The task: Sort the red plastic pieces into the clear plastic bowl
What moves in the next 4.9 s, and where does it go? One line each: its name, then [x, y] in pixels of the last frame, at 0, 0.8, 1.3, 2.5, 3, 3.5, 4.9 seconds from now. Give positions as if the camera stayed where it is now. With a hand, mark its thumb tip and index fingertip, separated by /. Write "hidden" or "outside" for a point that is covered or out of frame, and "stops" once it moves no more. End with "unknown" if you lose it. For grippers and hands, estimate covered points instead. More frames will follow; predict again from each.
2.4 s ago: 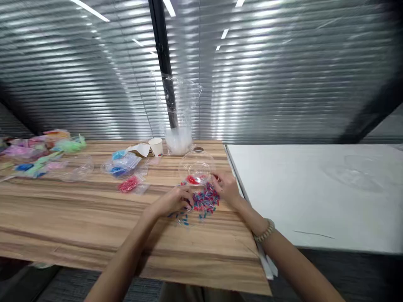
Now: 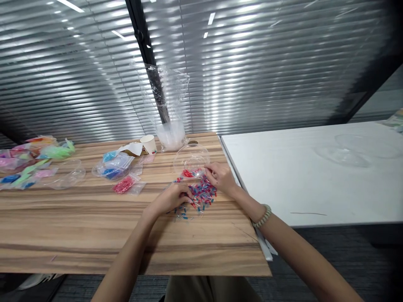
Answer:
left hand: [189, 200]/[192, 202] [191, 198]/[194, 203] [192, 203]/[194, 205] [191, 210]/[193, 207] stops

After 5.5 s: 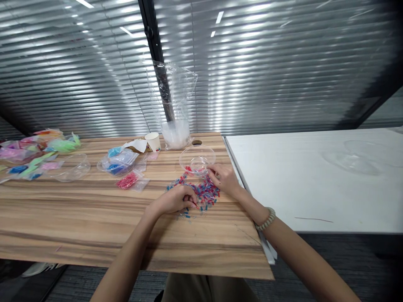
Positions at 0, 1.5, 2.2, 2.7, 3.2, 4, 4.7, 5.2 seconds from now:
left hand: [193, 206]/[196, 206] [193, 206]/[195, 207] [193, 206]/[195, 207] [193, 206]/[196, 207] [193, 206]/[195, 207] [190, 201]/[194, 205] [187, 195]/[191, 198] [187, 194]/[190, 198]

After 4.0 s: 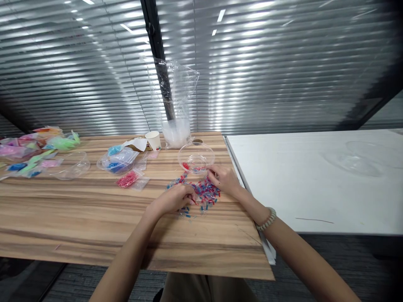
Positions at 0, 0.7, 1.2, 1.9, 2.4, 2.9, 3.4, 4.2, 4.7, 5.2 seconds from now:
left hand: [190, 200]/[194, 204] [187, 195]/[191, 197] stops

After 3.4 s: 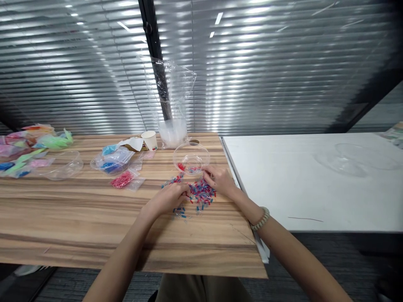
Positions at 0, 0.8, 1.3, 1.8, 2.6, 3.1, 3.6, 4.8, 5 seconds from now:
clear plastic bowl: [191, 159] [192, 158] [192, 158] [192, 158] [192, 159] [192, 159] [192, 159] [185, 169] [184, 171]
left hand: [184, 196]/[187, 199] [185, 196]/[187, 200] [185, 196]/[187, 200] [186, 197]/[187, 200] [188, 197]/[190, 202] [188, 192]/[194, 194] [190, 192]/[195, 196] [179, 173]/[180, 175] [181, 176]/[181, 176]

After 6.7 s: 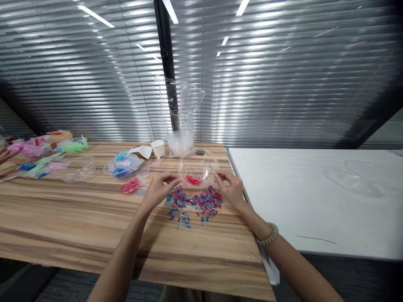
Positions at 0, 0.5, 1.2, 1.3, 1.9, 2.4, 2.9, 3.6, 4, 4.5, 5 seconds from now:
clear plastic bowl: [198, 169] [200, 168] [200, 169] [200, 169] [195, 178] [197, 173] stops
left hand: [182, 180]/[181, 183] [166, 203]/[173, 206] [172, 206]/[174, 208] [172, 207]/[174, 207] [184, 181]/[188, 181] [180, 205]/[182, 206] [175, 207]/[180, 207] [175, 207]/[180, 209] [175, 207]/[179, 209] [176, 206]/[179, 207] [176, 201]/[179, 204]

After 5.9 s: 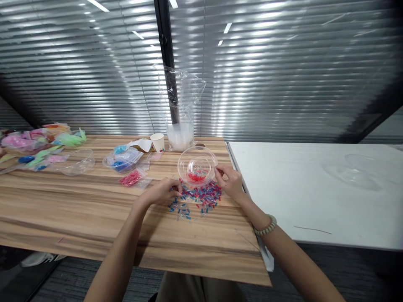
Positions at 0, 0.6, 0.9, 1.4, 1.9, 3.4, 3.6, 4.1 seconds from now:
left hand: [177, 194]/[180, 197] [182, 192]/[182, 195] [184, 179]/[183, 181] [186, 179]/[189, 181] [186, 177]/[189, 177] [173, 190]/[174, 192] [172, 183]/[175, 185] [175, 169]/[175, 171]

